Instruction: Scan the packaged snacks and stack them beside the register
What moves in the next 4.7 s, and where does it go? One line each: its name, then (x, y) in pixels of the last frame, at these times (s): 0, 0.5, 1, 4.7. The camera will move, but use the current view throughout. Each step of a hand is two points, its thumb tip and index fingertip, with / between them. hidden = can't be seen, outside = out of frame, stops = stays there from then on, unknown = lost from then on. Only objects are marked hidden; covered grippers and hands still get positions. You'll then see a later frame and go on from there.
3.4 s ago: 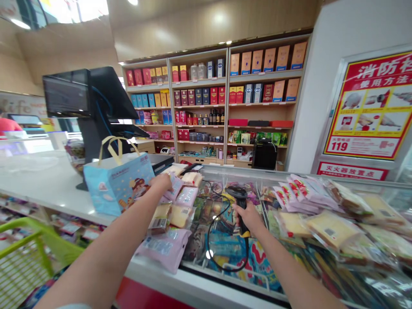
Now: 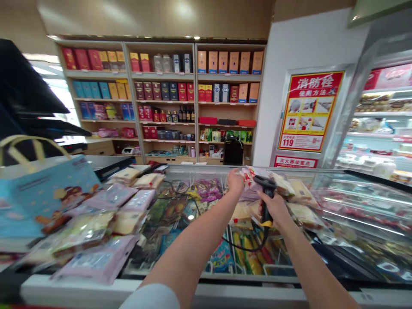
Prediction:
black and yellow barcode scanner: (267, 194) (210, 197) (197, 204) (257, 217)
pink snack packet: (241, 179) (234, 190) stops
sandwich packet with green label: (85, 231) (89, 230) (93, 228) (297, 248)
left hand: (239, 175)/(237, 169) (118, 213)/(104, 204) (99, 227)/(88, 228) (240, 199)/(242, 196)
right hand: (253, 191)/(260, 198) (199, 199)/(207, 201) (188, 210)/(194, 210) (243, 216)/(251, 219)

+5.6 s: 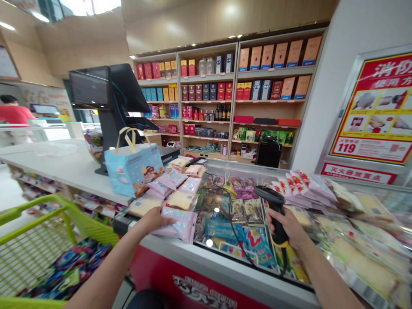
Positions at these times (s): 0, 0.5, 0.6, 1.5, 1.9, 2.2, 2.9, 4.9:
black and yellow barcode scanner: (274, 209) (252, 194) (248, 197) (243, 207) (244, 207) (259, 204) (353, 240) (298, 214)
large pink snack packet: (202, 195) (215, 184) (221, 180) (228, 184) (229, 184) (243, 187) (325, 217) (319, 221)
right hand: (265, 209)/(268, 212) (245, 196)/(248, 200) (241, 198)/(243, 201) (237, 212)/(241, 212) (237, 211)/(241, 212) (251, 206)/(254, 209) (332, 228)/(339, 235) (287, 215)/(289, 217)

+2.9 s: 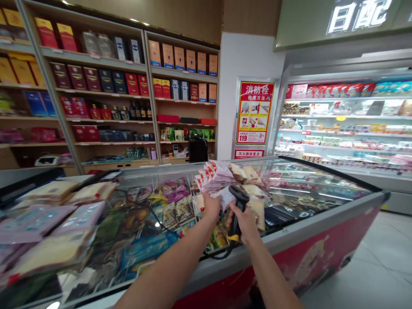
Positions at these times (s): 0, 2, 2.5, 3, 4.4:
black and yellow barcode scanner: (239, 205) (210, 202) (151, 210) (152, 215) (154, 213)
clear-wrapped toast packet: (51, 253) (51, 253) (70, 253) (103, 212) (118, 212)
left hand: (221, 195)/(212, 188) (164, 209)/(161, 201) (75, 256)/(52, 254) (99, 213)/(98, 211) (115, 211)/(112, 210)
right hand: (228, 203)/(233, 205) (201, 207)/(206, 207) (143, 217)/(148, 214) (143, 222)/(148, 221) (144, 218)/(153, 223)

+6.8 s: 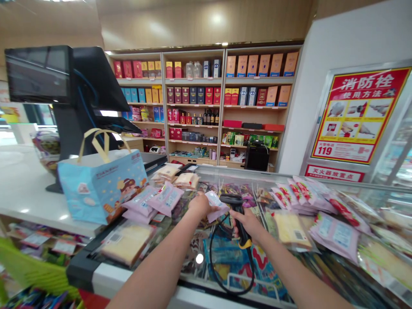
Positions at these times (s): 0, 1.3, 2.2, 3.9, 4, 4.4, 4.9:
black and yellow barcode scanner: (236, 210) (236, 210) hidden (233, 206) (231, 208) (227, 211) (231, 207)
pink snack packet: (216, 206) (214, 188) (266, 190) (272, 201) stops
pink snack packet: (166, 198) (166, 198) (166, 198) hidden (201, 183) (203, 186) hidden
left hand: (218, 210)/(206, 194) (206, 191)/(203, 193) (256, 191)/(251, 193) unknown

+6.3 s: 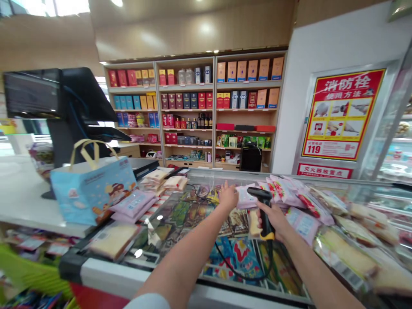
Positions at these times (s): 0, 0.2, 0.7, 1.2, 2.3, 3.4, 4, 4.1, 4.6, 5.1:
black and yellow barcode scanner: (263, 204) (241, 202) (212, 203) (209, 207) (216, 205) (271, 202) (219, 201) (217, 205) (217, 209) (217, 210)
pink snack packet: (133, 203) (133, 203) (136, 202) (183, 191) (197, 191) (255, 192) (248, 198) stops
pink snack packet: (131, 215) (131, 215) (131, 215) (131, 215) (131, 215) (131, 215) (131, 215) (130, 208) (127, 214) (131, 203)
left hand: (236, 195)/(234, 186) (197, 190)/(193, 183) (141, 207)/(134, 200) (186, 192)/(183, 191) (203, 191)/(200, 191) (249, 190)/(242, 180) (145, 199)/(142, 193) (140, 208)/(134, 201) (148, 214)/(140, 203) (148, 196)/(143, 194)
right hand: (253, 202)/(259, 211) (232, 200)/(237, 209) (204, 202)/(208, 209) (202, 207)/(207, 216) (208, 206)/(213, 215) (260, 201)/(267, 208) (211, 201)/(216, 207) (209, 203)/(214, 211) (208, 210)/(215, 217) (207, 211)/(214, 220)

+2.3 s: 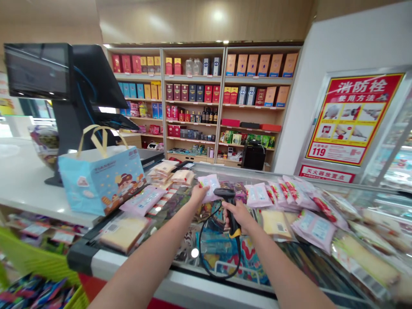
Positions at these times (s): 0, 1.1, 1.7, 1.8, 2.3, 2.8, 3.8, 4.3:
black and yellow barcode scanner: (229, 203) (286, 202) (231, 198) (229, 202) (229, 206) (229, 207) (215, 214) (216, 210)
pink snack packet: (209, 187) (270, 192) (263, 197) stops
pink snack packet: (143, 200) (143, 200) (143, 200) (144, 200) (141, 206) (149, 196) (188, 195) (191, 193)
left hand: (212, 187)/(208, 187) (258, 188)/(251, 178) (153, 192)/(149, 185) (147, 200)/(140, 193) (155, 207)/(147, 196) (156, 189)/(151, 186) (188, 193)/(187, 190) (187, 192)/(187, 189)
right hand: (220, 202)/(225, 212) (275, 201)/(282, 209) (223, 197)/(228, 204) (221, 200)/(226, 208) (219, 207)/(226, 214) (219, 208)/(226, 217) (207, 216)/(216, 224) (209, 214)/(215, 220)

